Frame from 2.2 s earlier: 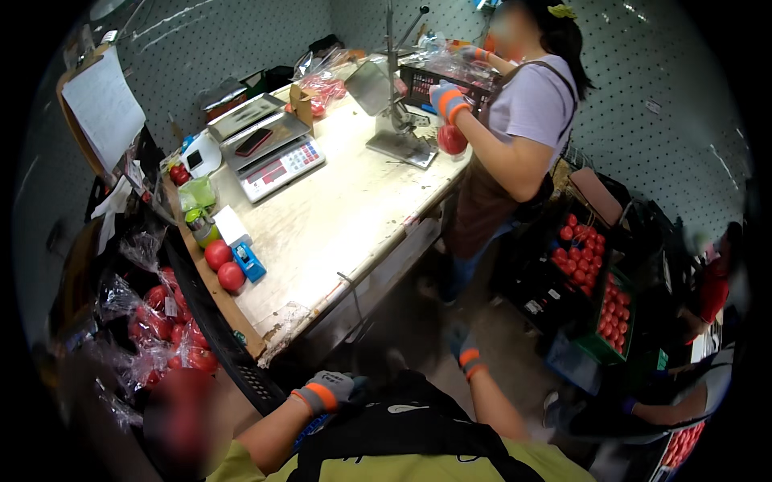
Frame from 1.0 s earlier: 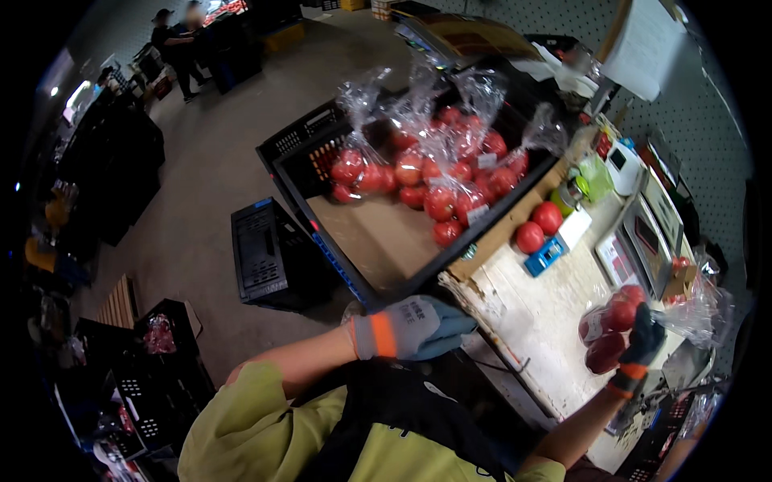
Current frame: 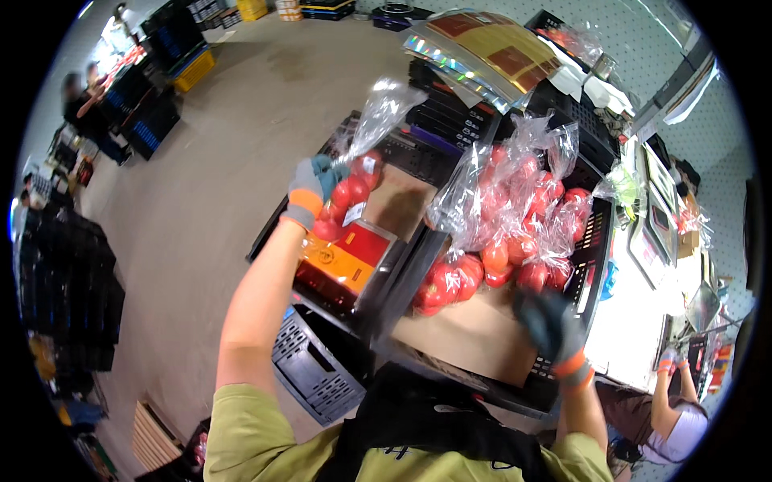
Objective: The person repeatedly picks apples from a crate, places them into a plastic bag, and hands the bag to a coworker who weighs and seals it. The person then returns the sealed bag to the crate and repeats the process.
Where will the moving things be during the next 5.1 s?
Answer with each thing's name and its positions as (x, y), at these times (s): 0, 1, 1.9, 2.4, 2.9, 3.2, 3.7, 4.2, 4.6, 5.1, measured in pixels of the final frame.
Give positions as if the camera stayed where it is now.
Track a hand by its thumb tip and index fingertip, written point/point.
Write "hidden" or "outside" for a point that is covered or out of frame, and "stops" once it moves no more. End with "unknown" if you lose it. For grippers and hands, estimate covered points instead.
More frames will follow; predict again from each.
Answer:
clear bag of red fruit: (341, 202) (351, 168) stops
clear bag of red fruit: hidden hidden (682, 379) (682, 379) (682, 379) (682, 379) (682, 379) (682, 379) (682, 379) (641, 340)
left hand: (342, 170)/(338, 168) (367, 141)/(354, 113) (482, 261)/(485, 253) (526, 306)/(523, 290) (524, 322)/(520, 305) (513, 317)/(510, 303) (499, 306)/(494, 295) (497, 305)/(494, 295) (505, 311)/(502, 301) (500, 322)/(493, 311)
right hand: (522, 312)/(526, 297) (484, 373)/(481, 366) (502, 384)/(506, 382) (508, 375)/(508, 375) (515, 379)/(511, 378) (581, 370)/(574, 362) (586, 383)/(579, 381) (597, 380)/(594, 386) (641, 359)/(640, 363) (657, 311)/(653, 316)

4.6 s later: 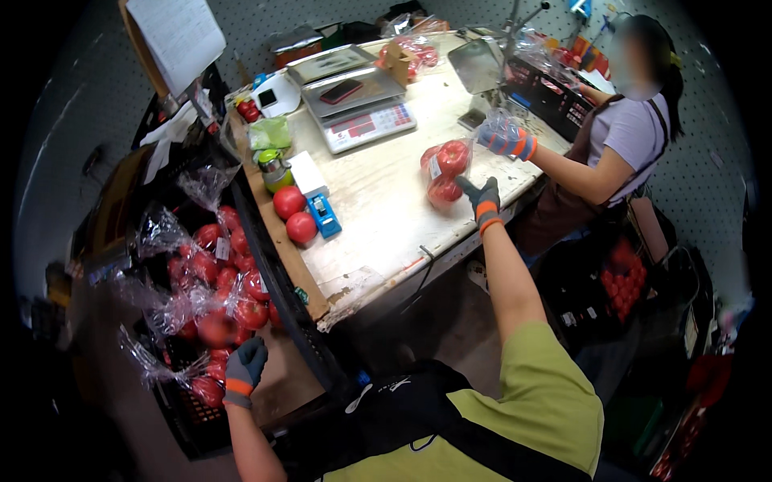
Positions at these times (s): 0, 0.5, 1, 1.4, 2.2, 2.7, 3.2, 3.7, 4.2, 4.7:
clear bag of red fruit: (445, 171) (443, 176) (287, 242) (190, 363) (127, 405) (199, 345) (202, 328) (113, 336) (107, 411) (217, 348)
left hand: (263, 350)/(262, 343) (271, 358)/(268, 353) (280, 365)/(271, 355) (230, 380)/(222, 354) (96, 382)/(96, 382) (184, 335)/(185, 331) (180, 314)/(182, 309) (91, 316)/(92, 304) (37, 305)/(39, 287) (167, 264)/(179, 207)
right hand: (475, 178)/(486, 177) (431, 135)/(438, 141) (313, 143)/(290, 132) (154, 296)/(159, 298) (80, 402)/(66, 377) (248, 429)/(241, 418) (266, 416)/(255, 407) (233, 414)/(220, 403) (72, 371)/(57, 341) (206, 233)/(197, 225)

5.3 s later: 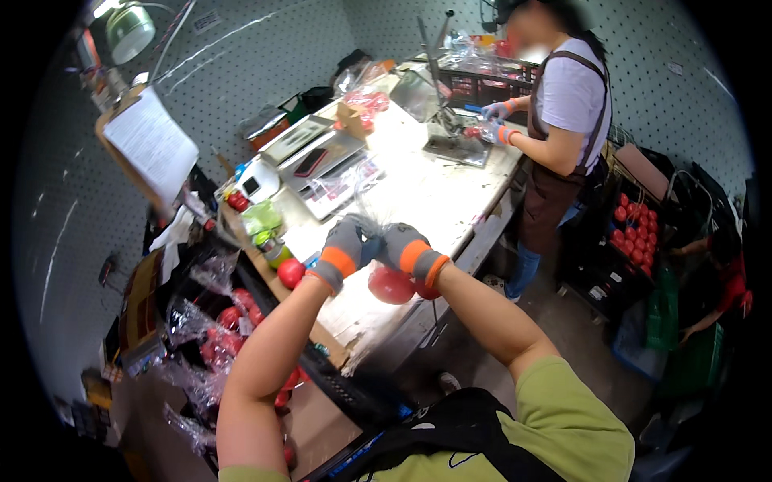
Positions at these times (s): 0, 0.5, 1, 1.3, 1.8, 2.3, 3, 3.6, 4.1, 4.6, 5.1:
clear bag of red fruit: (399, 280) (424, 243) (430, 237) (433, 238) (436, 227) (447, 210) (458, 146) stops
clear bag of red fruit: (475, 130) (475, 130) (475, 130) (475, 130) (475, 130) (475, 130) (475, 130) (413, 199) (281, 291) outside (205, 469)
left hand: (377, 240)/(372, 235) (368, 197)/(363, 194) (408, 197)/(410, 195) (419, 202)/(421, 197) (426, 179)/(430, 167) (434, 153)/(434, 152) (381, 139)/(349, 113) (310, 422)/(291, 404) (206, 415)/(162, 387) (136, 452)/(137, 450) (188, 451)/(192, 449)
right hand: (372, 249)/(380, 245) (402, 217)/(402, 222) (405, 213)/(411, 211) (412, 214)/(418, 207) (414, 205)/(419, 204) (446, 276)/(445, 263) (395, 262)/(397, 227) (392, 182)/(390, 184) (182, 238)/(165, 242) (109, 434)/(94, 414) (306, 467)/(298, 456)

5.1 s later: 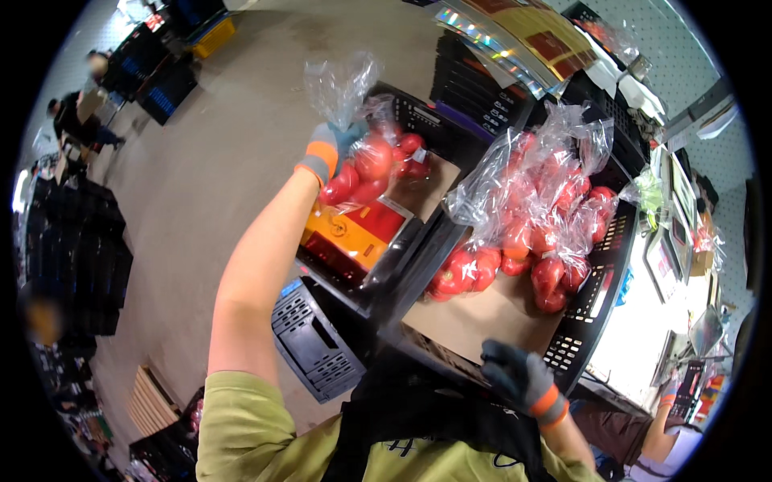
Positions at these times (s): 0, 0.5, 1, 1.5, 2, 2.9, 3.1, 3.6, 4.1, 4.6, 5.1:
clear bag of red fruit: (358, 170) (436, 176) (433, 167) stops
left hand: (365, 125)/(364, 126) (431, 158)/(433, 153) (407, 141)/(400, 140) (393, 207)/(397, 180) (573, 347)/(581, 337) (531, 319)/(528, 313) (531, 321)/(529, 313) (531, 330)/(526, 318) (525, 318)/(520, 309) (525, 303)/(513, 301) (503, 311)/(492, 310)
right hand: (487, 372)/(491, 352) (492, 385)/(498, 376) (492, 386)/(500, 376) (476, 378)/(484, 365) (513, 377)/(517, 372) (517, 382)/(521, 385) (512, 381)/(515, 373) (515, 386)/(523, 375) (531, 390)/(528, 381) (557, 396)/(559, 388) (580, 389)/(578, 389)

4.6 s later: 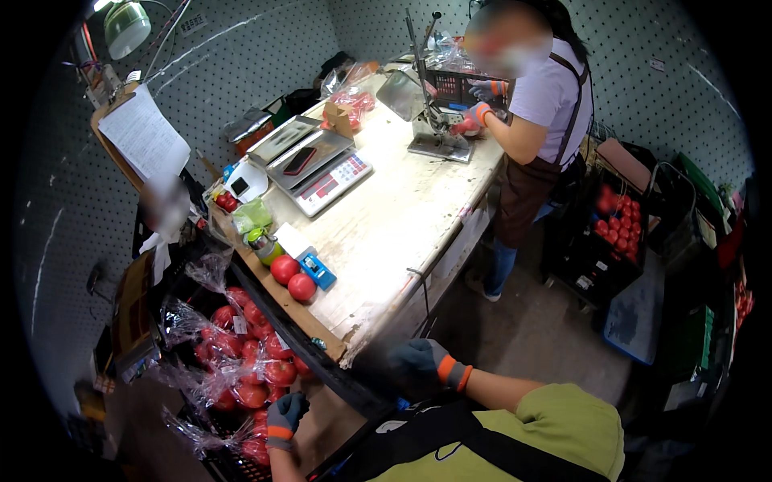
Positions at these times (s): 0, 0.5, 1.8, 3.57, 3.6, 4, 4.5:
clear bag of red fruit: (468, 124) (468, 124) (401, 190) (242, 460) (244, 459) (249, 459) (240, 459)
left hand: (299, 396)/(304, 399) (312, 408)/(316, 413) (296, 402)/(298, 407) (228, 459)/(237, 462) (228, 458)/(238, 462) (224, 449)/(228, 456) (211, 462)/(210, 463)
right hand: (397, 363)/(391, 359) (429, 300)/(432, 298) (379, 149)/(374, 151) (343, 448)/(338, 434) (339, 451)/(338, 437) (339, 456)/(331, 440) (329, 462)/(330, 443)

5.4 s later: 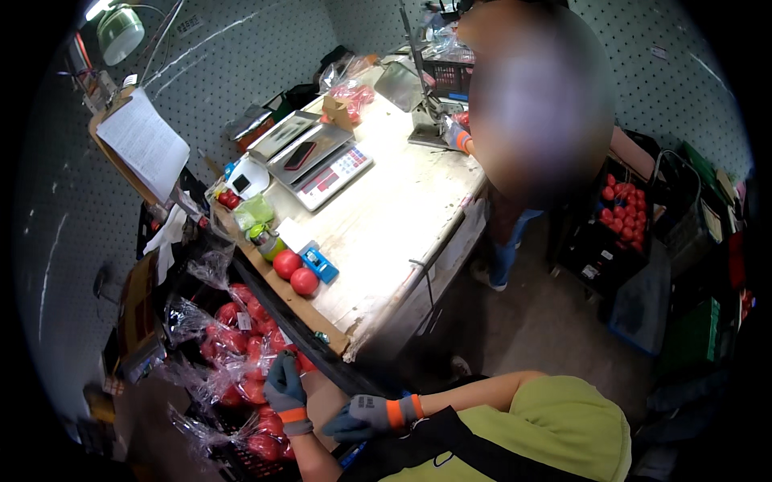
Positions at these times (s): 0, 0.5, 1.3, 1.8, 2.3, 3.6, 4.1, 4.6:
clear bag of red fruit: (462, 119) (462, 119) (462, 119) (409, 189) (310, 229) hidden (257, 457) (257, 457)
left hand: (288, 362)/(286, 355) (299, 360)/(297, 354) (286, 368)/(283, 361) (286, 368)/(285, 364) (284, 317)/(221, 293) (260, 444)/(262, 446) (246, 476)/(241, 478) (274, 443)/(261, 436)
right hand: (341, 435)/(341, 430) (413, 340)/(407, 338) (423, 179)/(451, 157) (401, 166)/(405, 163) (280, 195)/(266, 195) (346, 442)/(343, 437) (342, 444)/(336, 441) (330, 433)/(326, 432)

